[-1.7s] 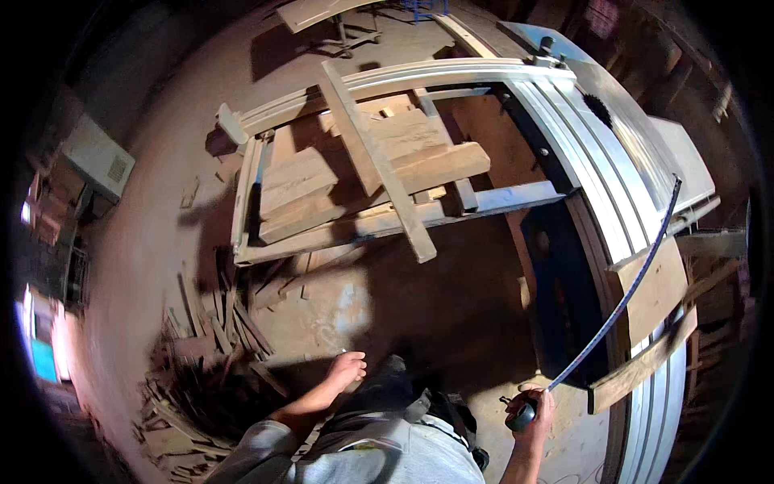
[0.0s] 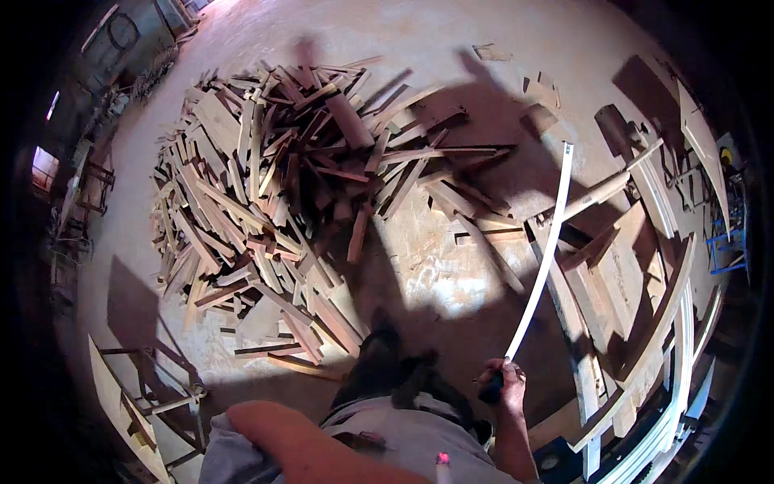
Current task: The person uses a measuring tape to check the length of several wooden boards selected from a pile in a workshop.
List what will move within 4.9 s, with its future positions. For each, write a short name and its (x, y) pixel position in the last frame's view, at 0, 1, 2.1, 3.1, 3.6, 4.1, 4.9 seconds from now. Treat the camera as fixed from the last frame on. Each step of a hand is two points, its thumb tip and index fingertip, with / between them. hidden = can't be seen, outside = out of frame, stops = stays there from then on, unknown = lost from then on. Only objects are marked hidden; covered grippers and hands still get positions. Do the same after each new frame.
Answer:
tape measure: (492, 386) (427, 306) (461, 281) (458, 287) (455, 286) (462, 292) (463, 293)
lit cigarette: (443, 467) (208, 320) hidden (325, 389) (341, 392) (349, 397) (354, 397)
left hand: outside (121, 385)/(163, 371) (316, 362)/(323, 365) (333, 391)/(330, 395) (327, 378)/(330, 376) (336, 384)/(340, 382) (342, 381)/(344, 381)
right hand: (507, 359)/(490, 366) (428, 275)/(419, 290) (456, 259)/(449, 273) (448, 262)/(446, 275) (447, 260)/(444, 275) (454, 268)/(451, 279) (458, 264)/(452, 281)

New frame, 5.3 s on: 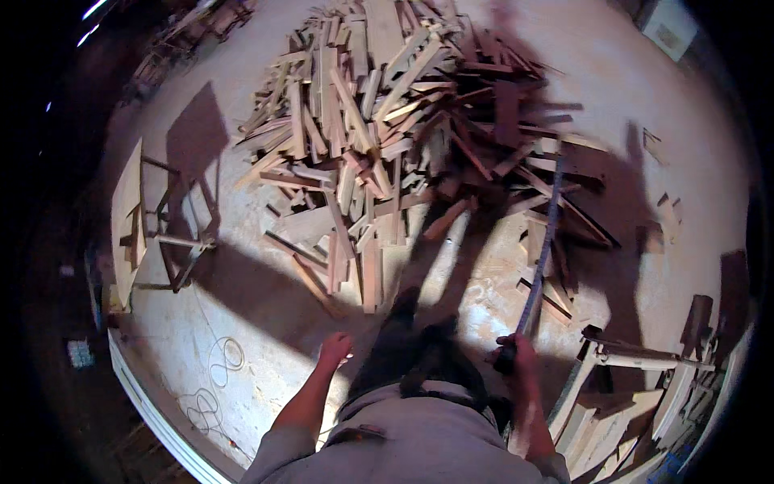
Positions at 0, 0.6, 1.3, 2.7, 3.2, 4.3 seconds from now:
tape measure: (505, 356) (506, 354) (515, 325) (483, 313) stops
narrow wooden board: (514, 159) (514, 159) (514, 159) (514, 159) (516, 160) (522, 177)
lit cigarette: (348, 356) (346, 340) (480, 177) hidden hidden hidden
left hand: (350, 338)/(353, 337) (349, 324)/(352, 326) (466, 205)/(482, 197) (496, 186)/(491, 178) (498, 182)/(492, 169) (491, 188)/(488, 208)
right hand: (516, 335)/(503, 341) (521, 332)/(510, 337) (531, 307)/(520, 313) (487, 306)/(479, 310) (483, 308)/(478, 311) (493, 301)/(485, 305)

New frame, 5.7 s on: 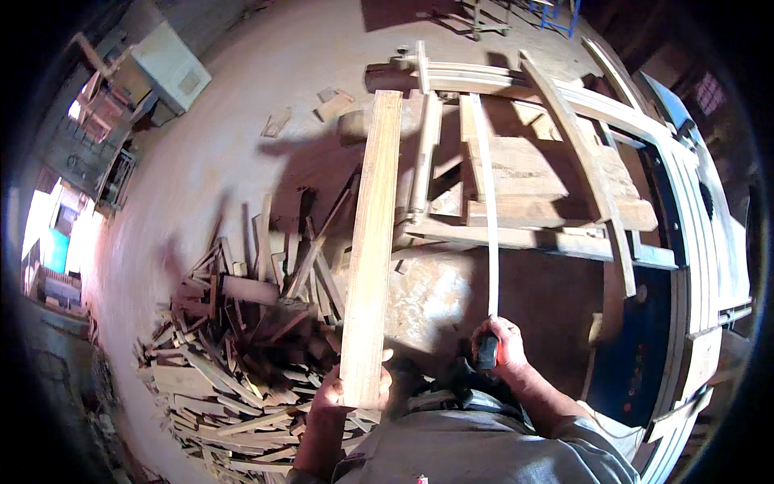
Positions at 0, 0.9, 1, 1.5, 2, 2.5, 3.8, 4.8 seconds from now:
tape measure: (487, 351) (544, 361) (543, 360) (540, 366) (547, 370) (546, 367) (536, 378) (531, 419)
narrow wooden board: (371, 244) (493, 252) (488, 252) (480, 251) (498, 247) (501, 247) (502, 258) (535, 183)
left hand: (339, 388)/(386, 351) (427, 347)/(476, 336) (419, 345)/(472, 337) (411, 329)/(459, 342) (448, 352)/(436, 337) (447, 353)/(419, 323) (455, 342)/(447, 344) (512, 240)/(503, 240)
right hand: (492, 318)/(485, 330) (553, 330)/(545, 342) (552, 331)/(544, 343) (549, 339)/(542, 351) (556, 344)/(548, 354) (555, 339)/(549, 350) (548, 352)/(538, 362) (549, 399)/(537, 404)

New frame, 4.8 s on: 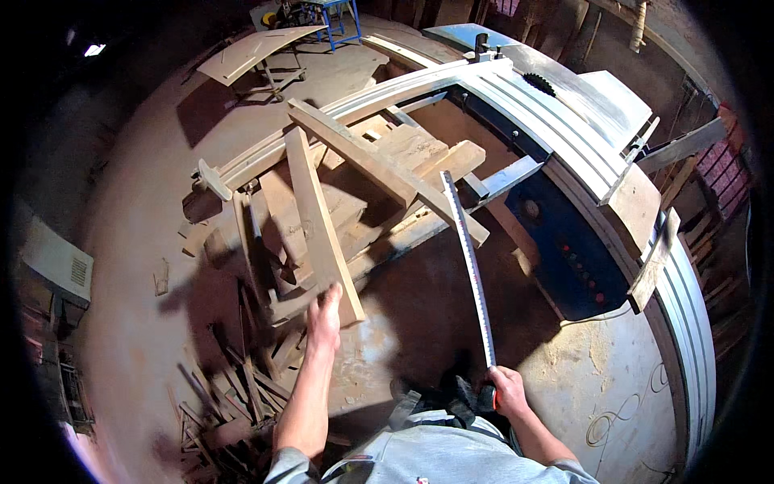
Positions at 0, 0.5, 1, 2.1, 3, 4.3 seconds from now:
tape measure: (487, 396) (531, 370) (533, 347) (513, 383) (604, 336) (424, 340)
narrow wooden board: (321, 224) (330, 171) stops
left hand: (332, 283)/(335, 284) (337, 185)/(339, 198) (337, 210)/(335, 221) (407, 407)/(553, 388) (486, 321)/(480, 313) (400, 480)/(406, 475)
right hand: (489, 370)/(483, 381) (537, 346)/(527, 358) (536, 321)/(524, 334) (532, 361)/(519, 365) (616, 313)/(607, 320) (398, 322)/(406, 335)

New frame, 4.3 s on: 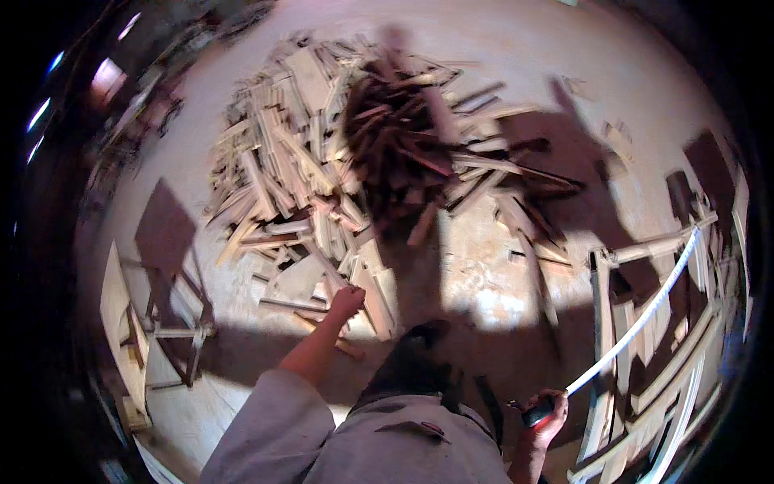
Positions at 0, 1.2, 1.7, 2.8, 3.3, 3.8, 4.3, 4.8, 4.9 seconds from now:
tape measure: (538, 411) (457, 415) (427, 429) (429, 445) (425, 444) (430, 446) (422, 449) stops
left hand: (367, 292)/(368, 297) (343, 424)/(345, 424) (332, 426)/(337, 429) (316, 414)/(320, 415) (319, 425)/(324, 425) stops
right hand: (567, 397)/(550, 398) (452, 388)/(449, 397) (418, 406)/(418, 416) (441, 427)/(436, 429) (435, 425)/(430, 428) (438, 427)/(435, 428) (430, 429)/(426, 432) stops

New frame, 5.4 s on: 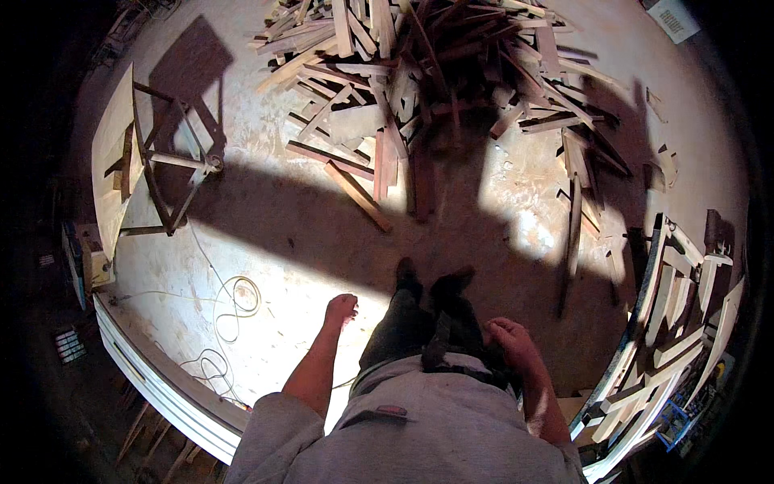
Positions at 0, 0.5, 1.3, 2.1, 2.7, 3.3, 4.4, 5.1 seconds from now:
tape measure: (495, 342) (487, 349) (500, 333) (501, 329) (539, 316) (552, 367) (540, 319) (538, 324)
lit cigarette: (356, 307) (356, 308) (351, 303) (339, 293) hidden hidden hidden hidden
left hand: (355, 298)/(357, 301) (356, 297)/(358, 299) (349, 294)/(353, 296) (343, 278)/(342, 282) (398, 246)/(391, 239) (462, 210)/(455, 216) (432, 221)/(430, 217) (487, 206)/(498, 194)
right hand: (490, 327)/(485, 327) (477, 344)/(478, 337) (509, 309)/(498, 312) (518, 312)/(505, 315) (556, 297)/(544, 302) (569, 368)/(564, 360) (560, 303)/(550, 301) (556, 307)/(547, 308)

